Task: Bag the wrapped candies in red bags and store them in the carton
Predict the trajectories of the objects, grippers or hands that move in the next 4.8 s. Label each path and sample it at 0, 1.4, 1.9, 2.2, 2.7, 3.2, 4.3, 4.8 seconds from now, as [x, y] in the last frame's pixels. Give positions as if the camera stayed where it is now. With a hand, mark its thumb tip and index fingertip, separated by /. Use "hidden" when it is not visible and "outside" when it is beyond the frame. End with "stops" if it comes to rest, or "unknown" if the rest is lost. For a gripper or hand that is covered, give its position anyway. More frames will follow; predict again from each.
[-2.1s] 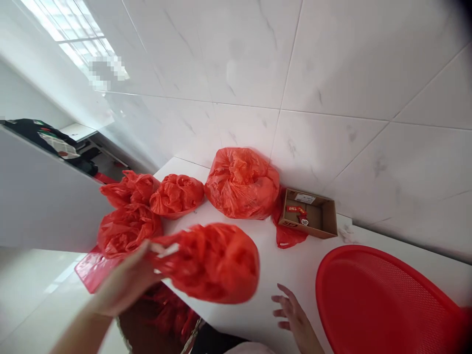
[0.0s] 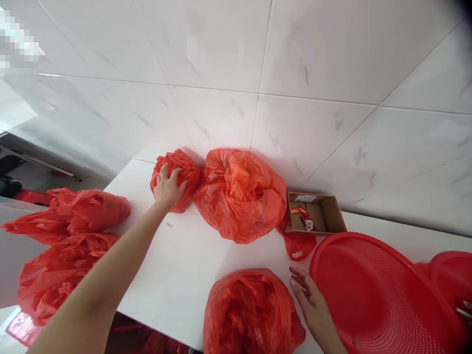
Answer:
small stuffed red bag: [176, 180] hidden [163, 208] [163, 208] [163, 208] [163, 208] [216, 202] [214, 185]
small stuffed red bag with loose handles: [80, 213] [80, 213] [80, 213] [96, 208] [176, 218] [178, 215] [186, 188] [178, 180]
large red plastic bag: [240, 195] [249, 165] [116, 123] [95, 120] [91, 159] [98, 178] [84, 179] [84, 179]
right hand: [294, 280]/[291, 271] [305, 202]/[316, 190] [183, 142]/[186, 131] [163, 140]/[162, 129] [142, 160]/[130, 154] [153, 163]/[140, 156] [221, 206]/[223, 195] [208, 189]/[207, 175]

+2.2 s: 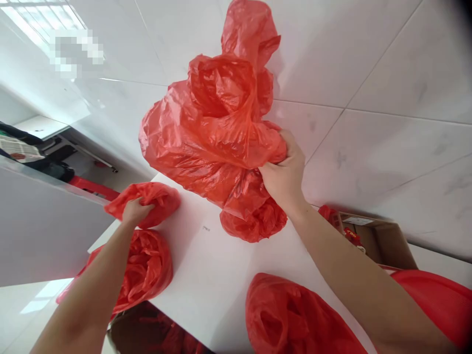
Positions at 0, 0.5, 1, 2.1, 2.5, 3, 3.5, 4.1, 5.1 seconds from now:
small stuffed red bag: [253, 222] [253, 222] [253, 222] [274, 216] [264, 195] [270, 201] [271, 203] [250, 195] [258, 195]
small stuffed red bag with loose handles: [146, 204] [220, 224] [222, 221] [230, 194] [222, 185] [217, 182] stops
large red plastic bag: [215, 133] [167, 162] [163, 179] [159, 180] [159, 180] [159, 180] [165, 182] [159, 177] [160, 177]
left hand: [161, 202]/[156, 202] [206, 228]/[211, 232] [208, 214]/[210, 217] [239, 194]/[241, 197] [235, 182]/[239, 184] [211, 183]/[214, 165] [187, 206]/[168, 191] [183, 190]/[164, 184] [251, 321]/[240, 280]
right hand: [255, 152]/[258, 142] [201, 164]/[192, 158] [203, 167]/[191, 158] [268, 218]/[270, 206] [253, 198]/[252, 183] [268, 215]/[275, 195] [263, 219]/[279, 200] [243, 210]/[255, 193] outside/[359, 343]

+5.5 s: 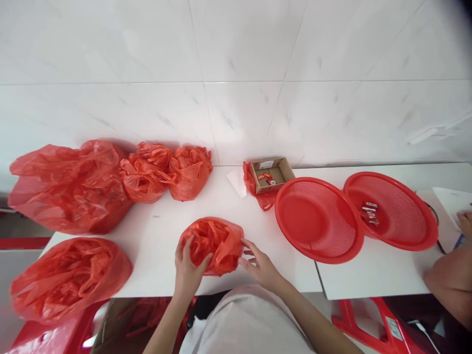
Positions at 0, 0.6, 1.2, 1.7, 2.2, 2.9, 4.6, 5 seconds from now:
open red bag stuffed with bags: [212, 246] [209, 244] [181, 234] stops
red plastic basket: [319, 219] [317, 231] [316, 244] [386, 235] outside stops
red plastic basket: [389, 209] [389, 209] [389, 211] [438, 204] [287, 243] [298, 233] [312, 235] [312, 235]
thin red candy bag: hidden hidden hidden hidden hidden hidden [273, 251] [292, 272]
handful of red and gold wrapped candies: [367, 218] [367, 218] [367, 218] [412, 219] [302, 258] [309, 236] hidden [336, 246]
handful of red and white wrapped candies: [370, 212] [370, 212] [370, 212] [412, 204] [295, 236] [307, 218] hidden [348, 232]
few small wrapped candies: hidden hidden hidden [414, 185] [283, 225] [294, 211] hidden [307, 213]
left hand: [207, 252]/[191, 237] [228, 259]/[227, 245] [264, 261]/[251, 245] [322, 241]/[296, 226] [266, 253]/[262, 251] [180, 226]/[173, 223] [238, 259]/[238, 242] [259, 273]/[258, 250]
right hand: [240, 260]/[240, 241] [298, 269]/[293, 254] [372, 231]/[380, 227] [456, 262]/[447, 254] [339, 294]/[332, 291] [330, 274]/[322, 259] [326, 233]/[315, 229] unknown

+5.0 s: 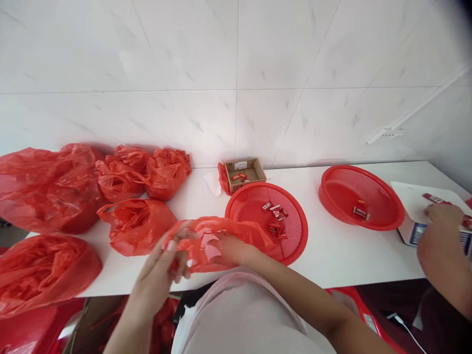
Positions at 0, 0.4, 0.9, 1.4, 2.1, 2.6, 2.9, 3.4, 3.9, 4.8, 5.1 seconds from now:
thin red candy bag: [218, 244] [223, 249] [227, 247] [222, 250] [215, 252] [209, 242] [212, 244] [208, 244] [210, 242] stops
handful of red and gold wrapped candies: [277, 229] [277, 229] [270, 215] [224, 248] [217, 246] [206, 239] [207, 240] [210, 243] [216, 239] stops
handful of red and white wrapped candies: [279, 212] [279, 212] [279, 212] [279, 212] [279, 212] [269, 210] [216, 236] [204, 241] [209, 237] [204, 239] [206, 235]
left hand: [180, 241]/[192, 226] [171, 237]/[179, 226] [177, 231]/[184, 219] [194, 235]/[201, 221] [162, 239]/[176, 223] [170, 232]/[179, 219] [185, 228]/[192, 215] [178, 231]/[185, 218] stops

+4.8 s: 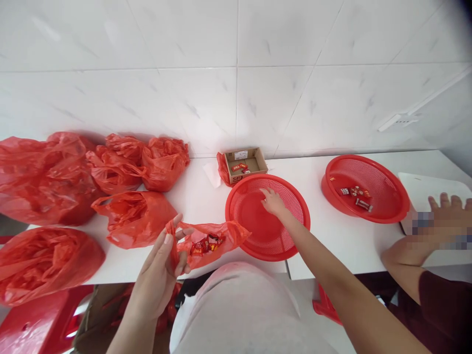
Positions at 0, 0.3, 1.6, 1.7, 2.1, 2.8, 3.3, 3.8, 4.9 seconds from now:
thin red candy bag: [208, 243] [210, 238] [177, 307] [177, 292] [183, 267] [208, 284] [220, 277] [219, 246] [216, 248]
right hand: [262, 199]/[259, 191] [267, 206]/[264, 205] [202, 267]/[197, 264] [215, 247]/[212, 243] [236, 221]/[233, 215] [216, 270]/[213, 269] [208, 244]/[197, 239] [231, 206]/[237, 216] [228, 226]/[229, 225]

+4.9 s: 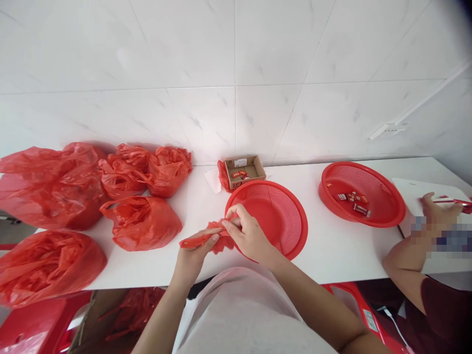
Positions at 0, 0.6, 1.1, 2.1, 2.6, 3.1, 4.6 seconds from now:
thin red candy bag: [214, 238] [217, 251] [211, 244] [121, 334] [131, 343] hidden hidden
left hand: [218, 235]/[221, 231] [206, 236]/[206, 230] [201, 238]/[206, 235] [116, 353]/outside unknown
right hand: [226, 223]/[227, 223] [215, 242]/[214, 232] [217, 235]/[214, 238] [223, 250]/[224, 255] [225, 255]/[227, 260] [239, 248]/[240, 253] [240, 234]/[239, 217]

